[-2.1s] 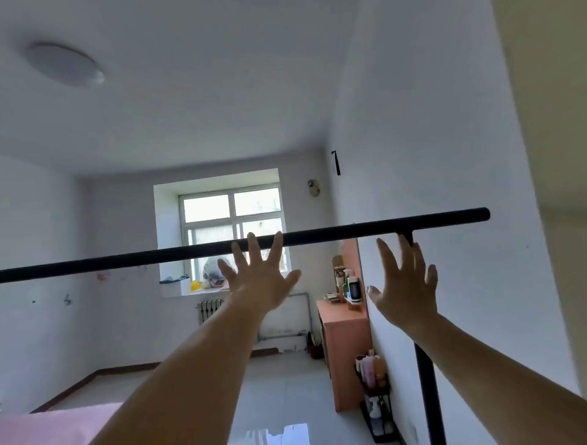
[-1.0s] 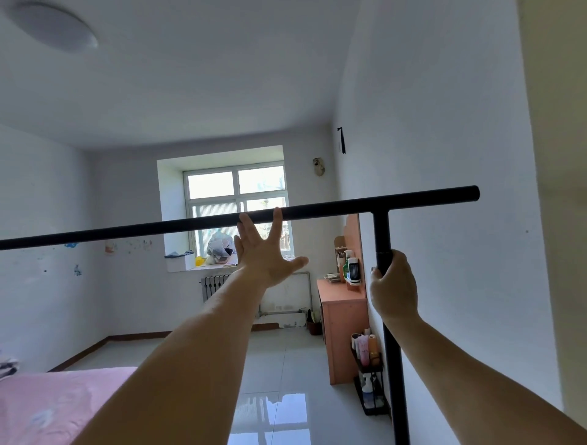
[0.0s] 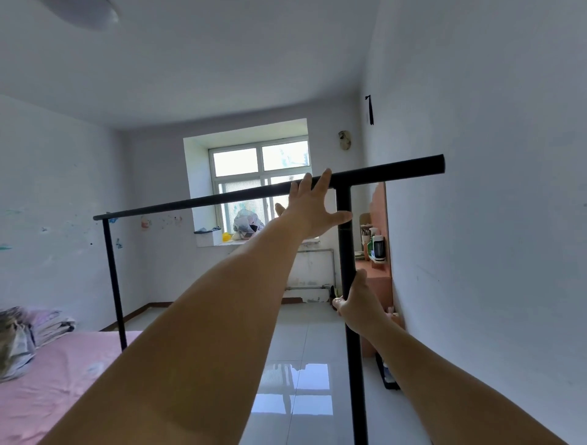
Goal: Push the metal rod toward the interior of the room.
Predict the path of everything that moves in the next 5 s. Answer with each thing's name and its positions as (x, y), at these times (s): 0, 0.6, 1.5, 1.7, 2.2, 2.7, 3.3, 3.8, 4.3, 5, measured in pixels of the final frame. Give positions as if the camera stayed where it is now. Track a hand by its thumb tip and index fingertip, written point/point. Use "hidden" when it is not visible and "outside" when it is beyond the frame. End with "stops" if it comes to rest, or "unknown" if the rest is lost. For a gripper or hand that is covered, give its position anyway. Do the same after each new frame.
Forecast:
black metal clothes rack: (345, 204) (328, 200) (284, 207) (278, 206) (275, 207) (279, 203) (280, 203) (290, 210) (304, 208) (313, 207)
left hand: (348, 213)/(326, 166) (336, 210)/(317, 170) (291, 214)/(282, 188) (285, 214)/(278, 192) (281, 213)/(277, 194) (288, 205)/(280, 195) (286, 208)/(282, 196) (292, 205)/(289, 196) (307, 204)/(302, 196) (314, 204)/(309, 196)
right hand: (335, 299)/(347, 280) (321, 309)/(331, 292) (285, 303)/(291, 287) (281, 298)/(287, 285) (280, 285)/(283, 276) (280, 270)/(285, 262) (276, 252)/(278, 255) (288, 250)/(288, 254) (302, 247)/(302, 250) (309, 244)/(311, 244)

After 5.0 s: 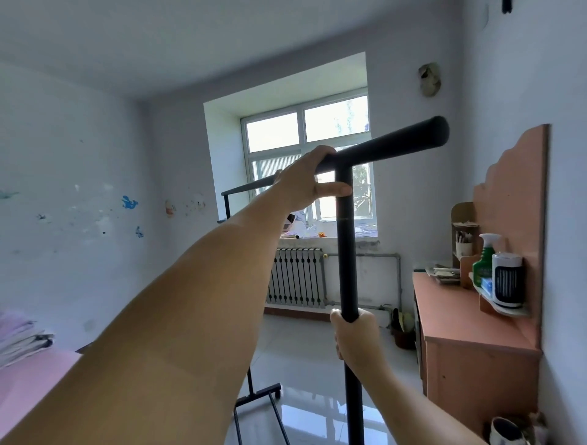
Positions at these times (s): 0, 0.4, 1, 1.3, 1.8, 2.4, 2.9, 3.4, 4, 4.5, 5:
black metal clothes rack: (344, 200) (335, 197) (345, 194) (376, 192) (382, 191) (351, 195) (331, 193) (321, 194) (316, 194) (313, 196) (302, 198)
left hand: (351, 188)/(338, 161) (339, 185)/(329, 165) (351, 186)/(340, 171) (382, 184)/(369, 168) (388, 183)/(375, 169) (356, 187)/(345, 174) (335, 198)/(319, 175) (323, 205)/(319, 194) (321, 205)/(317, 195) (320, 214)/(316, 209) (308, 219)/(305, 214)
right hand: (334, 318)/(339, 326) (327, 285)/(331, 290) (338, 270)/(344, 273) (367, 267)/(373, 267) (374, 259)/(384, 260) (347, 251)/(351, 254) (326, 242)/(328, 247) (313, 236)/(320, 241) (319, 256)/(319, 251) (318, 250)/(317, 246) (307, 247)/(307, 243)

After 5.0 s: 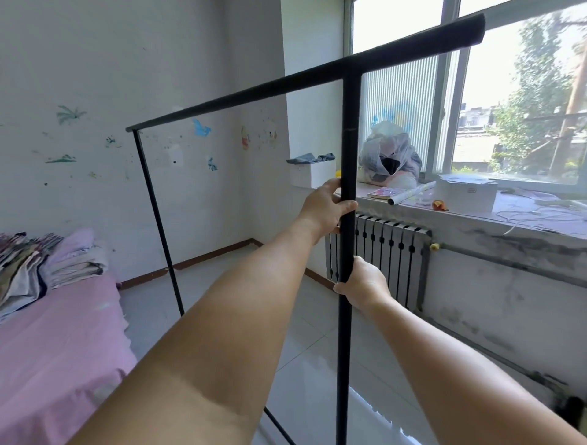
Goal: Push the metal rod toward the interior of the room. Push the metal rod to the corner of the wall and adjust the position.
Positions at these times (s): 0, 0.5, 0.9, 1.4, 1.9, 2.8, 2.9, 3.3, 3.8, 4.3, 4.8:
black metal clothes rack: (350, 127) (342, 126) (328, 129) (341, 132) (331, 132) (296, 133) (291, 133) (283, 134) (273, 136) (268, 136) (276, 135)
left hand: (354, 204)/(351, 185) (342, 185)/(340, 171) (333, 186)/(329, 174) (358, 203)/(343, 184) (344, 203)/(335, 194) (302, 191)/(299, 186) (299, 190)/(296, 185) (290, 182)/(287, 179) (280, 177)/(278, 174) (274, 173)/(270, 171) (282, 169)/(278, 168)
right hand: (340, 286)/(347, 268) (330, 253)/(337, 241) (325, 254)/(327, 242) (340, 264)/(342, 250) (331, 253)/(333, 241) (294, 230)/(299, 223) (291, 228)/(295, 220) (284, 215)/(287, 208) (276, 206)/(278, 201) (269, 201)/(272, 196) (278, 194)/(279, 189)

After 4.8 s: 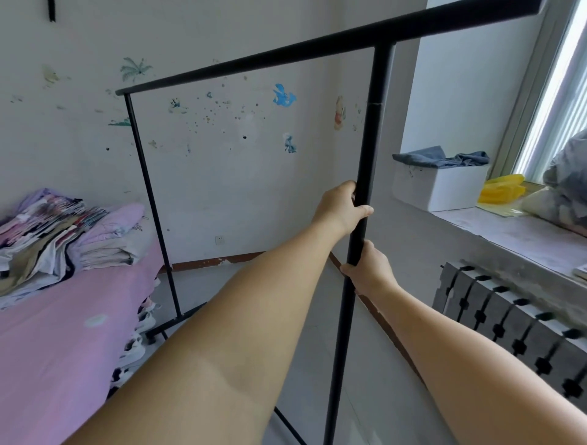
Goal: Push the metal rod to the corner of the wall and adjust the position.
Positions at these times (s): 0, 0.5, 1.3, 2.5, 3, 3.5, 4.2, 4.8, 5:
black metal clothes rack: (375, 104) (386, 105) (397, 105) (547, 108) outside outside (449, 105) (409, 107) (401, 113)
left hand: (370, 206)/(359, 198) (382, 189)/(376, 184) (391, 178)/(387, 174) (541, 200)/(520, 195) outside/(576, 207) outside/(568, 223) (446, 208)/(437, 198) (413, 196)/(398, 186) (412, 140)/(362, 107)
right hand: (345, 265)/(352, 248) (367, 238)/(368, 225) (373, 223)/(376, 213) (499, 252)/(501, 242) (547, 274)/(548, 259) (533, 303)/(535, 287) (420, 261)/(421, 249) (374, 237)/(380, 245) (379, 248)/(385, 252)

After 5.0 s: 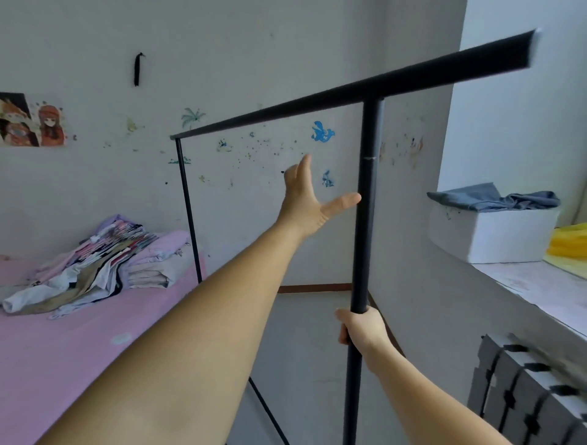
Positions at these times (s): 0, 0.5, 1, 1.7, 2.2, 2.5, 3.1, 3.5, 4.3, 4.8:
black metal clothes rack: (369, 158) (375, 160) (434, 165) (471, 167) (377, 158) (365, 155) (335, 153) (318, 152) (302, 150) (320, 148)
left hand: (357, 193)/(309, 154) (403, 123)/(336, 70) (464, 115)/(414, 67) (509, 108)/(455, 54) (401, 161)/(355, 113) (374, 203)/(367, 175) (339, 204)/(335, 192) (319, 194)/(316, 181) (305, 181)/(302, 173) (322, 177)/(319, 171)
right hand: (338, 317)/(343, 323) (345, 322)/(350, 321) (388, 331)/(398, 333) (413, 341)/(430, 361) (351, 315)/(357, 318) (343, 304)/(344, 305) (319, 272)/(319, 274) (305, 250)/(306, 250) (295, 225)/(296, 225) (310, 216)/(312, 218)

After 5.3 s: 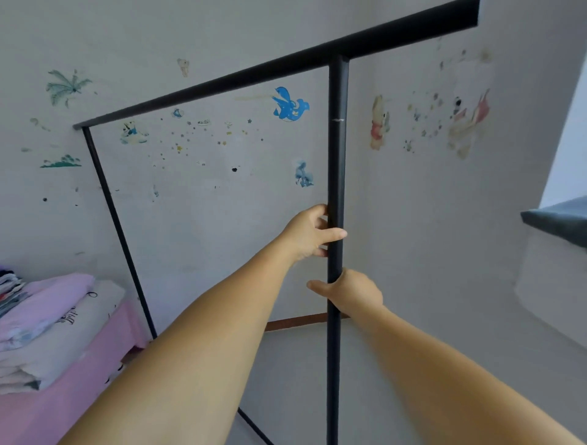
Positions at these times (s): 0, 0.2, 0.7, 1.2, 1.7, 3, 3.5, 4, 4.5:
black metal clothes rack: (338, 120) (351, 119) (377, 117) (379, 135) (384, 166) (357, 155) (351, 147) (345, 144) (342, 143)
left hand: (343, 231)/(341, 216) (356, 222)/(355, 207) (382, 200)/(378, 186) (386, 196)/(381, 189) (389, 194)/(381, 184) (361, 174)/(357, 165) (352, 169)/(350, 162) (346, 166)/(344, 160) (344, 165)/(342, 159)
right hand: (307, 279)/(330, 285) (319, 273)/(339, 270) (355, 240)/(368, 236) (371, 259)/(373, 249) (378, 253)/(381, 247) (358, 213)/(358, 210) (351, 204)/(351, 201) (345, 199)/(345, 196) (344, 198)/(344, 196)

